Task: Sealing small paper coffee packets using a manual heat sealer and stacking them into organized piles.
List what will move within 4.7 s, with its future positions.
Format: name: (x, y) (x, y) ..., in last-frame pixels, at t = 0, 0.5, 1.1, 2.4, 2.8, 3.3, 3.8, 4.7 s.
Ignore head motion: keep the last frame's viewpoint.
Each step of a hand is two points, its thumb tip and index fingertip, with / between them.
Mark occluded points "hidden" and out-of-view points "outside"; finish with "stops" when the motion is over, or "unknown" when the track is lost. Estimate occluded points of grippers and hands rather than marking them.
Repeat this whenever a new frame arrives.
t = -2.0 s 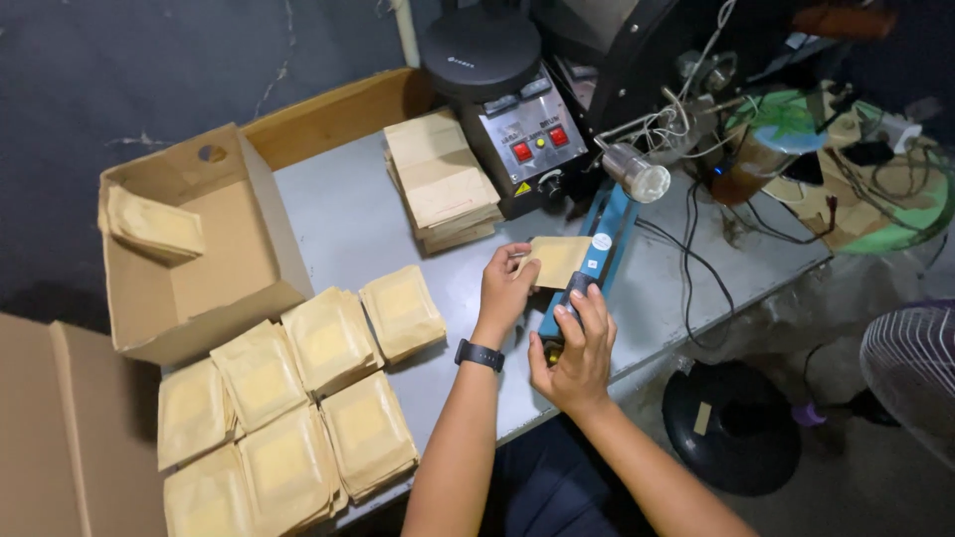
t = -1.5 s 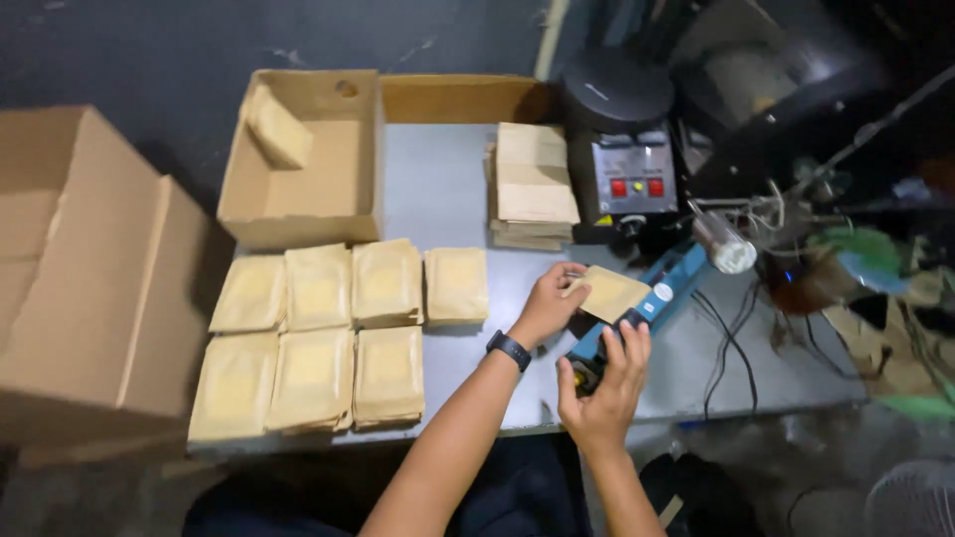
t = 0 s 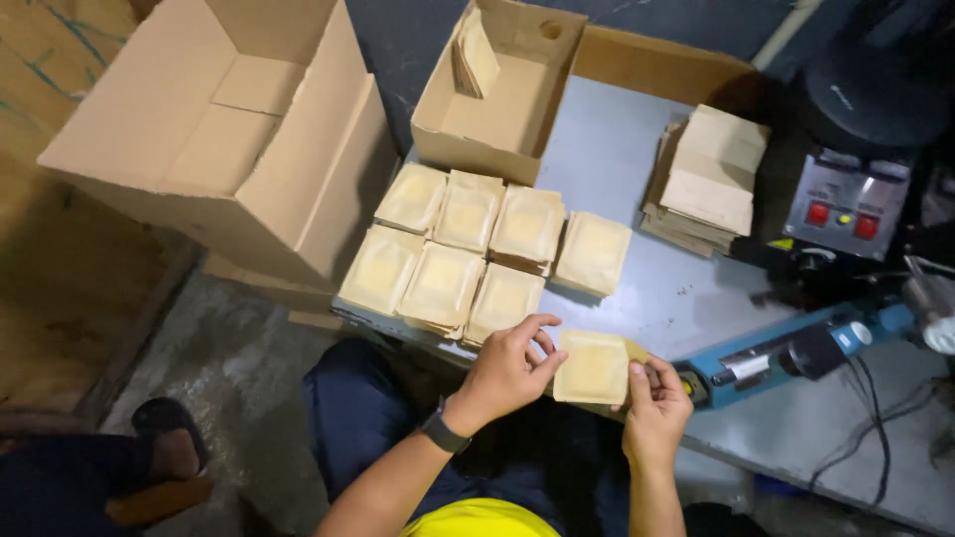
left hand: (562, 355)/(560, 327) (545, 305)/(519, 294) (540, 299)/(525, 295) (543, 301)/(525, 293) (546, 311)/(526, 295) (541, 308)/(525, 293) (542, 305)/(523, 293) (557, 296)/(534, 287)
right hand: (636, 366)/(639, 360) (621, 340)/(615, 336) (628, 346)/(622, 343) (631, 347)/(626, 340) (630, 348)/(626, 341) (630, 349)/(627, 342) (632, 348)/(627, 340) (629, 334)/(626, 328)

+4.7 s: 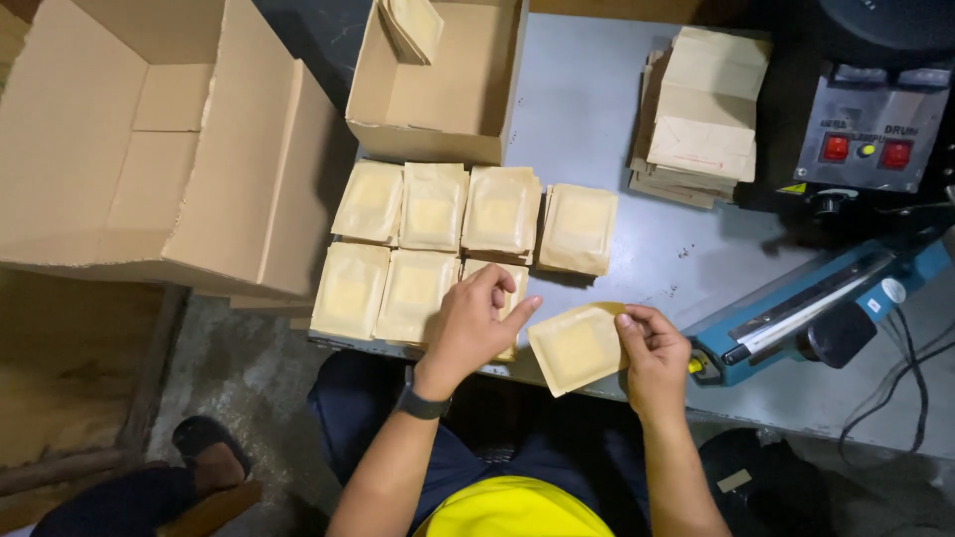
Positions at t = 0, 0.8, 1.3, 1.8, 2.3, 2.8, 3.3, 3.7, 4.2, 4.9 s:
brown paper coffee packet: (579, 348) (524, 316) (491, 299) (496, 296) (490, 307) stops
brown paper coffee packet: (416, 25) (416, 25) (416, 25) (416, 25) (416, 25) (416, 7) (424, 4) (432, 5) (442, 21) (454, 25)
left hand: (534, 306)/(509, 296) (461, 313)/(459, 314) (445, 321)/(446, 316) (476, 353)/(475, 327) (442, 205)/(440, 193) (390, 7)/(387, 5) outside outside outside outside
right hand: (626, 318)/(622, 311) (577, 346)/(548, 320) (486, 329)/(480, 313) (478, 355)/(480, 321) (586, 279)/(593, 260) (616, 257)/(622, 249) stops

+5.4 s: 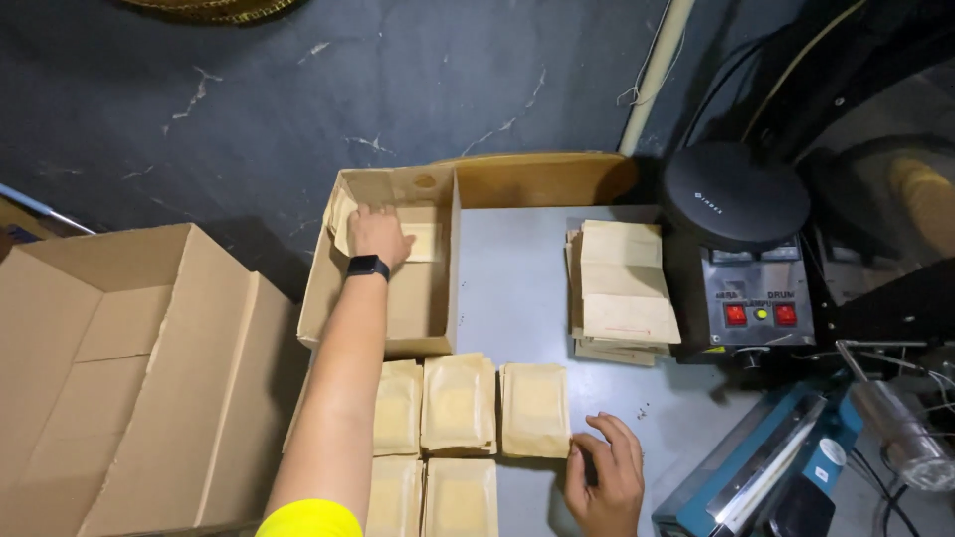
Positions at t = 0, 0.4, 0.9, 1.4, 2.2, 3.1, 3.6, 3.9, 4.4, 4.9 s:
brown paper coffee packet: (413, 242) (419, 251) (429, 222) (567, 536) (621, 532) (660, 533) (648, 531) (654, 500) (682, 465) (718, 485)
left hand: (412, 234)/(388, 217) (390, 235)/(395, 204) (403, 191)/(406, 189) (572, 481)/(577, 488) (609, 482)/(608, 478) (631, 523)/(619, 514) (630, 501)/(625, 484) (647, 458)/(638, 429) (654, 424)/(654, 419) (717, 472)/(697, 436)
right hand: (579, 446)/(577, 439) (578, 451)/(575, 444) (577, 462)/(579, 451) (573, 525)/(609, 480) (616, 532)/(608, 522) outside outside outside outside outside

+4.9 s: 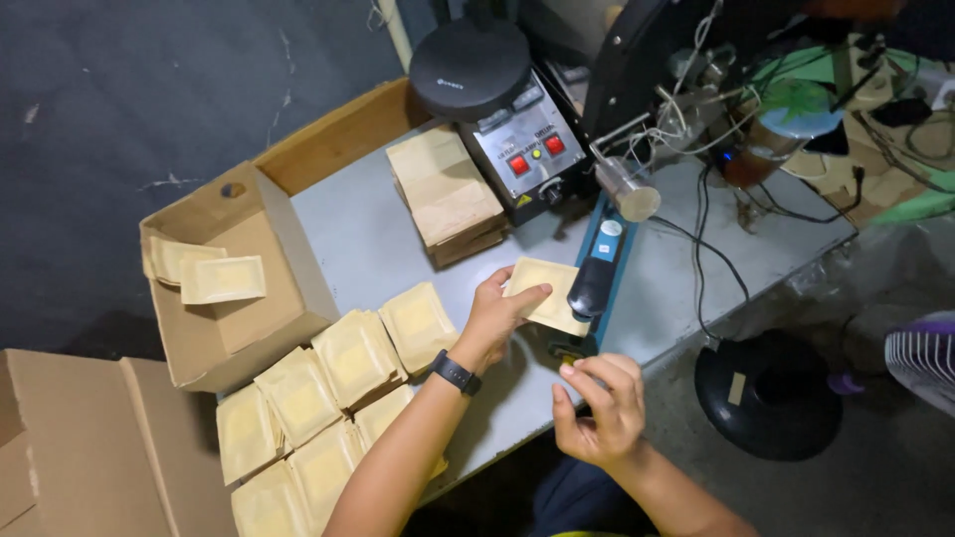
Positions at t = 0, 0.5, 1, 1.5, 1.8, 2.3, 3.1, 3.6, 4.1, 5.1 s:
brown paper coffee packet: (548, 294) (549, 276) (554, 277) (555, 274) (555, 276) (561, 281) stops
left hand: (547, 285)/(535, 269) (556, 272)/(542, 258) (558, 270)/(538, 254) (559, 267)/(538, 253) (559, 267)/(540, 256) (540, 256)/(536, 259) stops
right hand: (560, 387)/(564, 372) (545, 355)/(564, 321) (552, 340)/(565, 310) (556, 347)/(564, 319) (554, 348)/(562, 321) stops

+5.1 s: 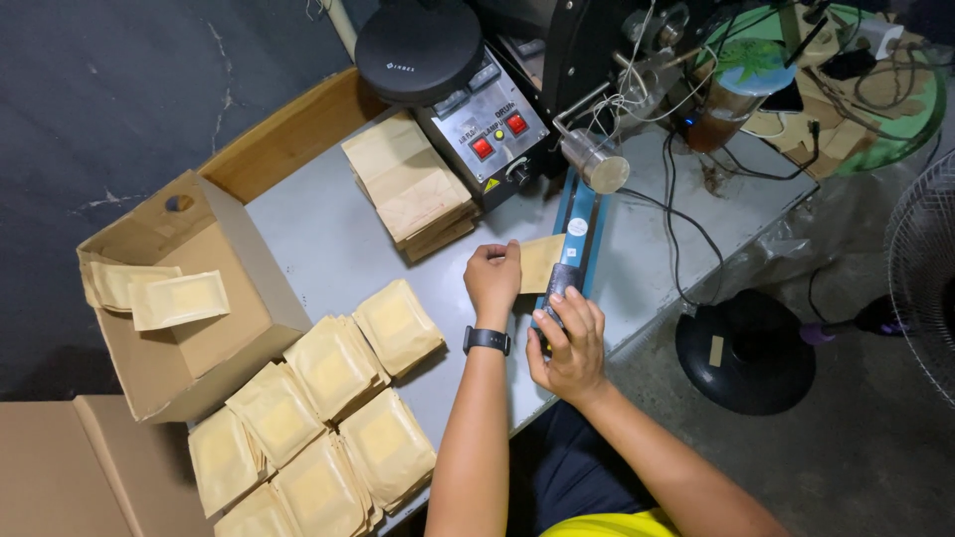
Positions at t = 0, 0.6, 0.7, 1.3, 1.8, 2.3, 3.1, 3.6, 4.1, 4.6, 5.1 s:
brown paper coffee packet: (537, 264) (538, 263) (538, 263) (537, 265) (536, 264) (538, 265) (510, 254) (524, 254) stops
left hand: (515, 245)/(508, 253) (515, 245)/(509, 253) (514, 244)/(509, 253) (515, 245)/(509, 253) (515, 245)/(508, 253) (523, 249)/(510, 254) (488, 266)/(493, 248) (521, 282)/(514, 252) (520, 272)/(522, 253) stops

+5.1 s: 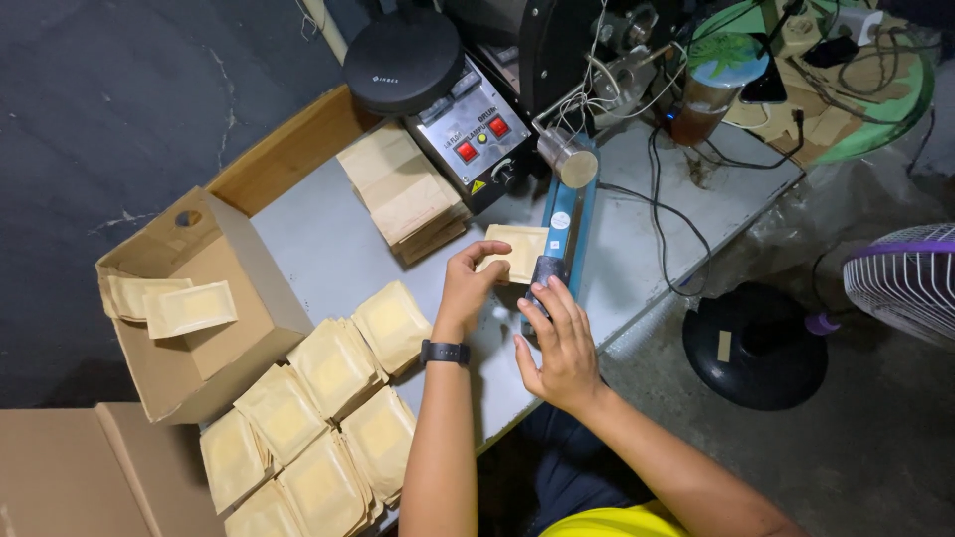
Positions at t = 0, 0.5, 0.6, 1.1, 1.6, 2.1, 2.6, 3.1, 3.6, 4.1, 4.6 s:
left hand: (504, 266)/(508, 249) (503, 268)/(506, 253) (502, 269)/(506, 254) (503, 271)/(506, 256) (505, 268)/(508, 253) (506, 269)/(507, 255) (508, 272)/(508, 255) (505, 242)/(501, 248) (505, 238)/(502, 248) (505, 252)/(505, 243) (505, 252)/(506, 242)

